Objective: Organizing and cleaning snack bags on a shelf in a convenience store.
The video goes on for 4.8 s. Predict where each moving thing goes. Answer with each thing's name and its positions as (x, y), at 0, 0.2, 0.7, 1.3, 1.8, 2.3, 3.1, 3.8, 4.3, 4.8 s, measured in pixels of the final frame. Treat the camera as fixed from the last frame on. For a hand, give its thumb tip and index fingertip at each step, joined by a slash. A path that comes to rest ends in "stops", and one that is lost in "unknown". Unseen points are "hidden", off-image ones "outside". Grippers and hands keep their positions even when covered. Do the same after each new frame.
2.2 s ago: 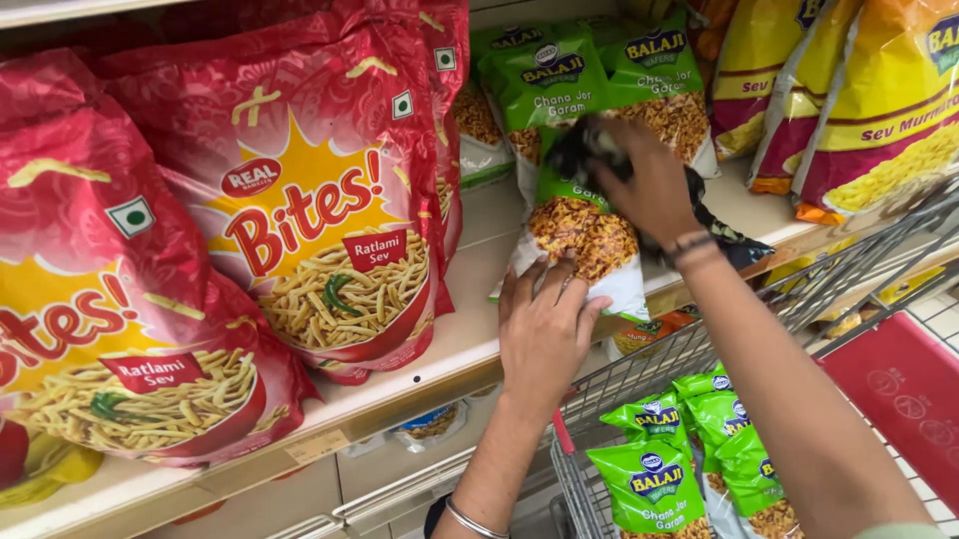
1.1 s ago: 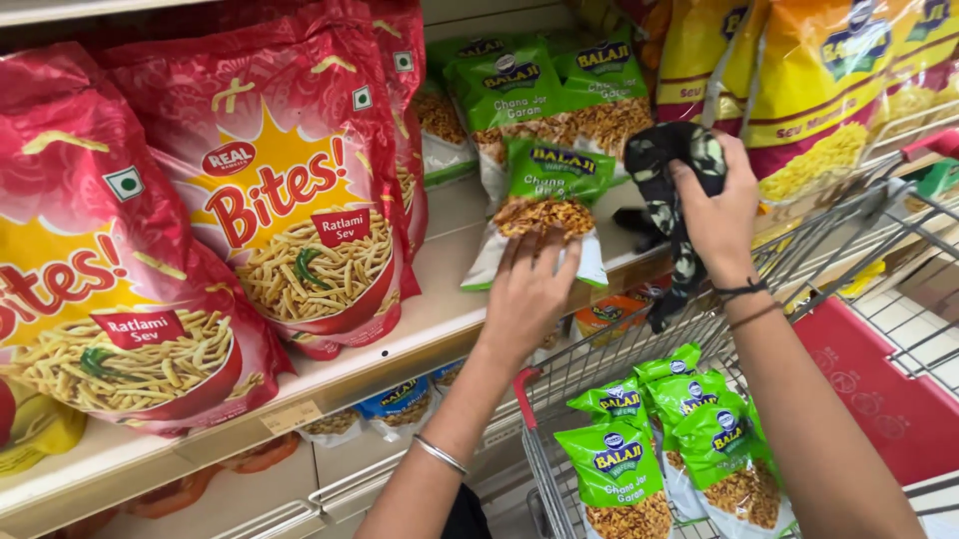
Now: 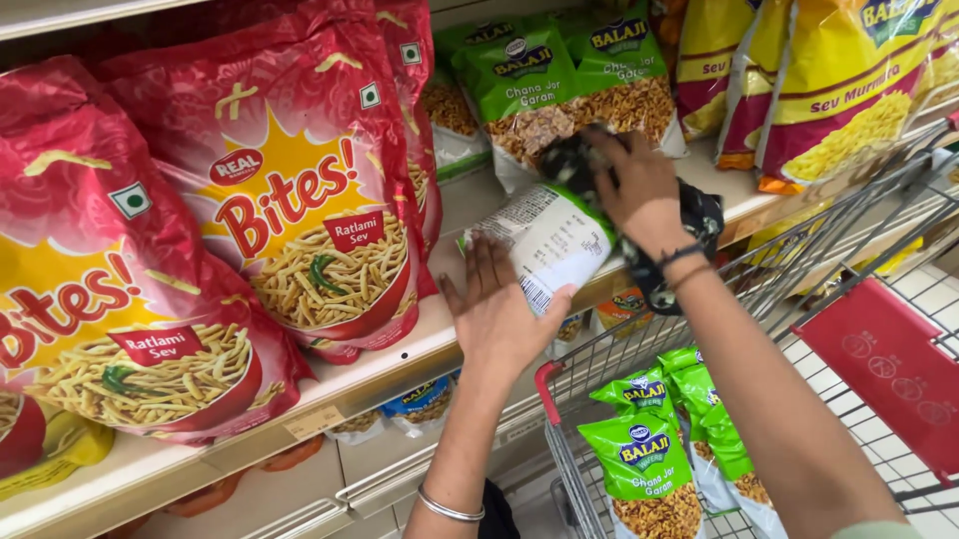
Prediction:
black patterned cloth: (622, 195) (552, 252) (555, 249) (577, 243) (646, 239) (656, 430) (563, 430) (566, 477) stops
green Balaji snack bag: (547, 240) (563, 210) (561, 206) (555, 204) (544, 221) (554, 195) (554, 195) (571, 216) (598, 191) (558, 150)
left hand: (566, 291)/(487, 238) (559, 297)/(515, 233) (565, 293)/(494, 240) (565, 293)/(493, 239) (568, 297)/(500, 243) (552, 371)/(561, 328) (558, 450)/(534, 398) (531, 282)/(567, 231) (511, 230)/(530, 220) (555, 222)/(495, 142)
right hand: (601, 170)/(593, 129) (535, 247)/(510, 208) (558, 242)/(541, 203) (580, 242)/(565, 212) (651, 210)/(650, 181) (647, 341)/(658, 304) (596, 420)/(568, 384) (618, 265)/(601, 249) (673, 212)/(614, 192) (571, 178)/(585, 128)

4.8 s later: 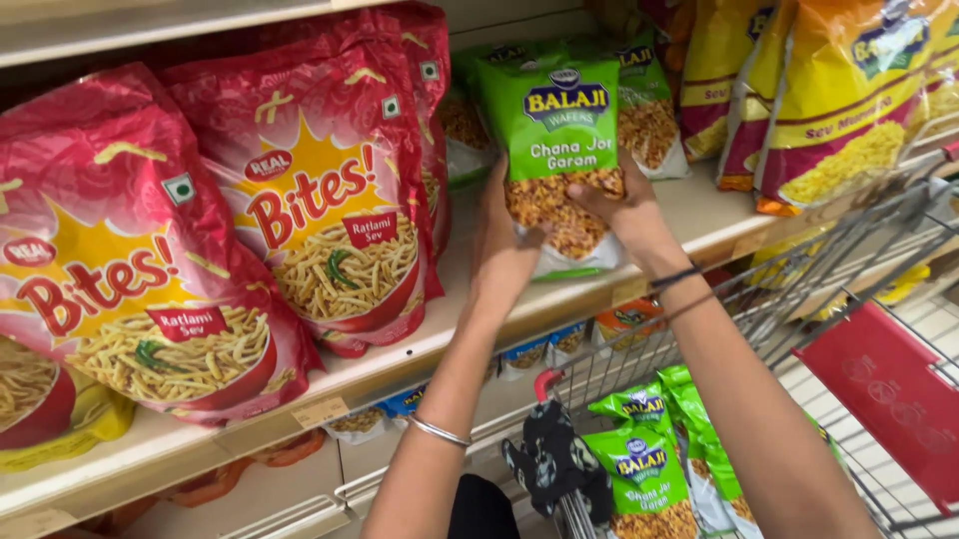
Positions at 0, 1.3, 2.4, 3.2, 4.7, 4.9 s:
green Balaji snack bag: (560, 165) (482, 154) (476, 202) stops
green Balaji snack bag: (644, 491) (644, 491) (644, 491) (633, 460) (686, 304) (634, 263)
left hand: (554, 230)/(503, 155) (511, 226)/(472, 177) (631, 304)/(636, 287) (617, 401)/(606, 391) (671, 357)/(616, 286) (617, 300)/(561, 240)
right hand: (572, 191)/(587, 147) (517, 236)/(526, 149) (654, 275)/(642, 263) (641, 427)/(654, 407) (696, 320)/(682, 287) (668, 246)/(650, 242)

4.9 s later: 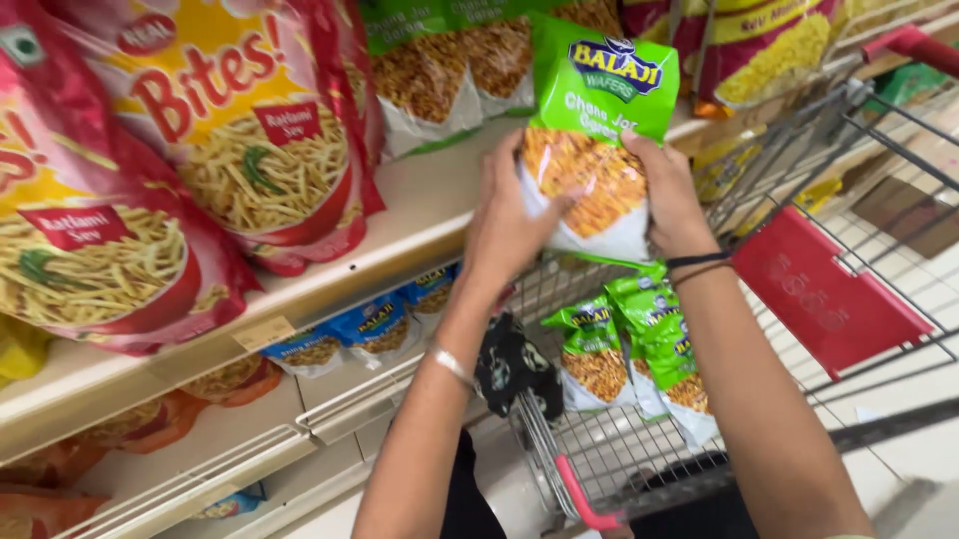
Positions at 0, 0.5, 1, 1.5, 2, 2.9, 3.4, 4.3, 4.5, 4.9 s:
black patterned cloth: (517, 367) (517, 367) (529, 331) (566, 254) (544, 61) (527, 60) (514, 72) (636, 93) (657, 95) (725, 22)
green Balaji snack bag: (595, 147) (537, 121) (531, 91) (531, 91) (524, 179) (514, 161) (516, 153) (539, 127) (542, 126) (564, 95)
left hand: (579, 191)/(517, 131) (530, 171)/(511, 128) (526, 309)/(498, 284) (545, 214)/(540, 215) (527, 196)/(513, 159) (518, 216)/(510, 179) (516, 213)/(508, 178) (513, 227)/(521, 167) (514, 206)/(525, 159) (476, 48)/(476, 78)
right hand: (630, 136)/(612, 137) (568, 149)/(565, 182) (542, 300)/(538, 300) (556, 276)/(586, 213) (525, 136)/(516, 76) (536, 150)/(506, 99) (507, 137)/(490, 90) (629, 121)/(649, 70) (660, 117)/(691, 75) (696, 79)/(768, 14)

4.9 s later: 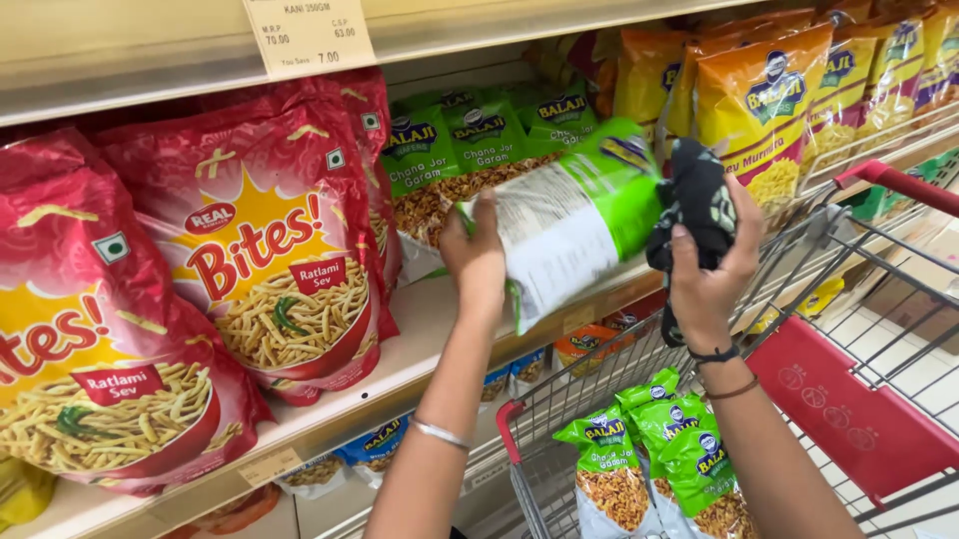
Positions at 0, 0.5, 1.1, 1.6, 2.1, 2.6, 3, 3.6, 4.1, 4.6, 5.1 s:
black patterned cloth: (694, 217) (549, 248) (553, 251) (542, 252) (545, 271) (610, 228) (596, 318) (531, 406) (531, 423) (528, 444) (528, 444)
green Balaji snack bag: (566, 225) (544, 238) (544, 232) (539, 224) (551, 226) (539, 255) (536, 229) (541, 224) (541, 224) (546, 225) (566, 223)
left hand: (491, 195)/(491, 214) (546, 301)/(482, 249) (551, 317)/(480, 257) (554, 325)/(489, 253) (563, 325)/(496, 252) (559, 322)/(486, 251) (559, 305)/(524, 262) (464, 412)/(469, 379) (519, 448)/(510, 423) (552, 315)/(548, 242) (506, 243)/(511, 248)
right hand: (678, 225)/(730, 181) (556, 265)/(568, 225) (544, 284)/(524, 245) (535, 282)/(518, 248) (544, 293)/(532, 263) (595, 238)/(611, 205) (606, 304)/(600, 275) (597, 411)/(575, 371) (583, 428)/(547, 392) (603, 299)/(582, 274) (612, 256)/(573, 261)

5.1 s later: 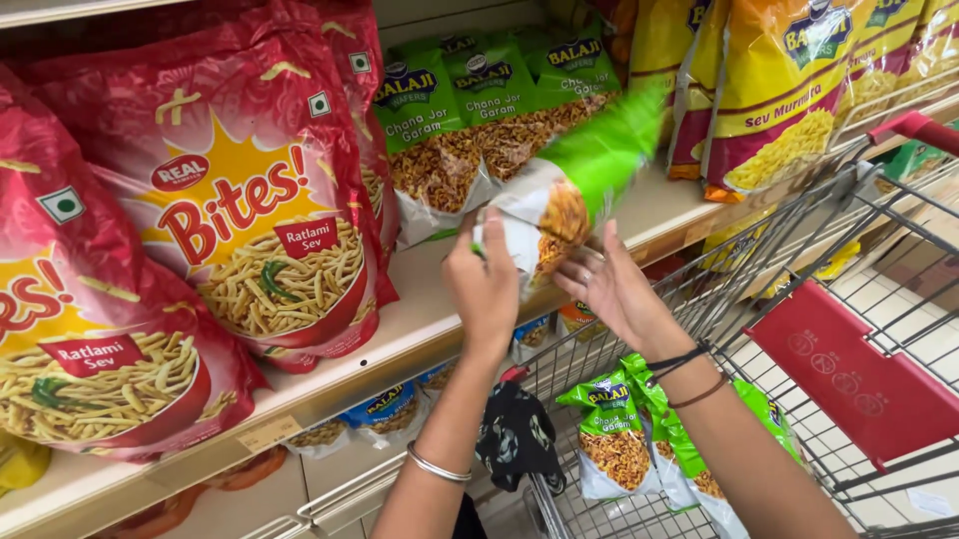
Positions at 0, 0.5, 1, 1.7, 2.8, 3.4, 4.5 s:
green Balaji snack bag: (566, 192) (611, 180) (607, 107) (597, 113) (590, 146) stops
green Balaji snack bag: (767, 419) (767, 419) (767, 419) (767, 419) (730, 374) (731, 380) (689, 341)
left hand: (500, 214)/(506, 220) (606, 237)/(549, 187) (606, 134)/(573, 116) (606, 207)/(585, 136) (670, 399)/(656, 396) (751, 414)/(741, 406) (675, 372)/(649, 335)
right hand: (616, 229)/(574, 232) (648, 171)/(619, 164) (641, 102)/(659, 68) (614, 194)/(633, 125) (713, 401)/(715, 397) (732, 371)/(743, 363) (689, 354)/(676, 334)

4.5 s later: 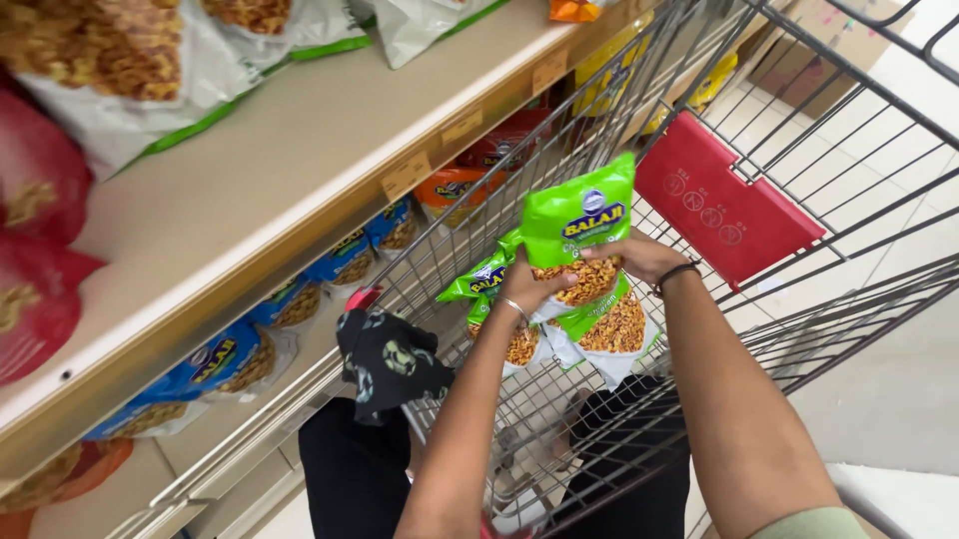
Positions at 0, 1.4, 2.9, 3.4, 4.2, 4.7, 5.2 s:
black patterned cloth: (390, 364) (390, 364) outside (262, 48) (253, 78) (271, 73) (303, 60)
green Balaji snack bag: (580, 243) (126, 84) (168, 54) (230, 128) (232, 145) (240, 148) (242, 142)
left hand: (574, 277)/(546, 240) (292, 218)/(251, 178) (278, 152)/(191, 91) (282, 187)/(190, 110) (335, 258)/(319, 210) (342, 259)/(330, 216) (334, 260)/(326, 217)
right hand: (585, 255)/(572, 234) (283, 112)/(326, 87) outside (275, 107)/(190, 31) (271, 145)/(187, 104) (264, 141)/(206, 109) (326, 101)/(258, 44)

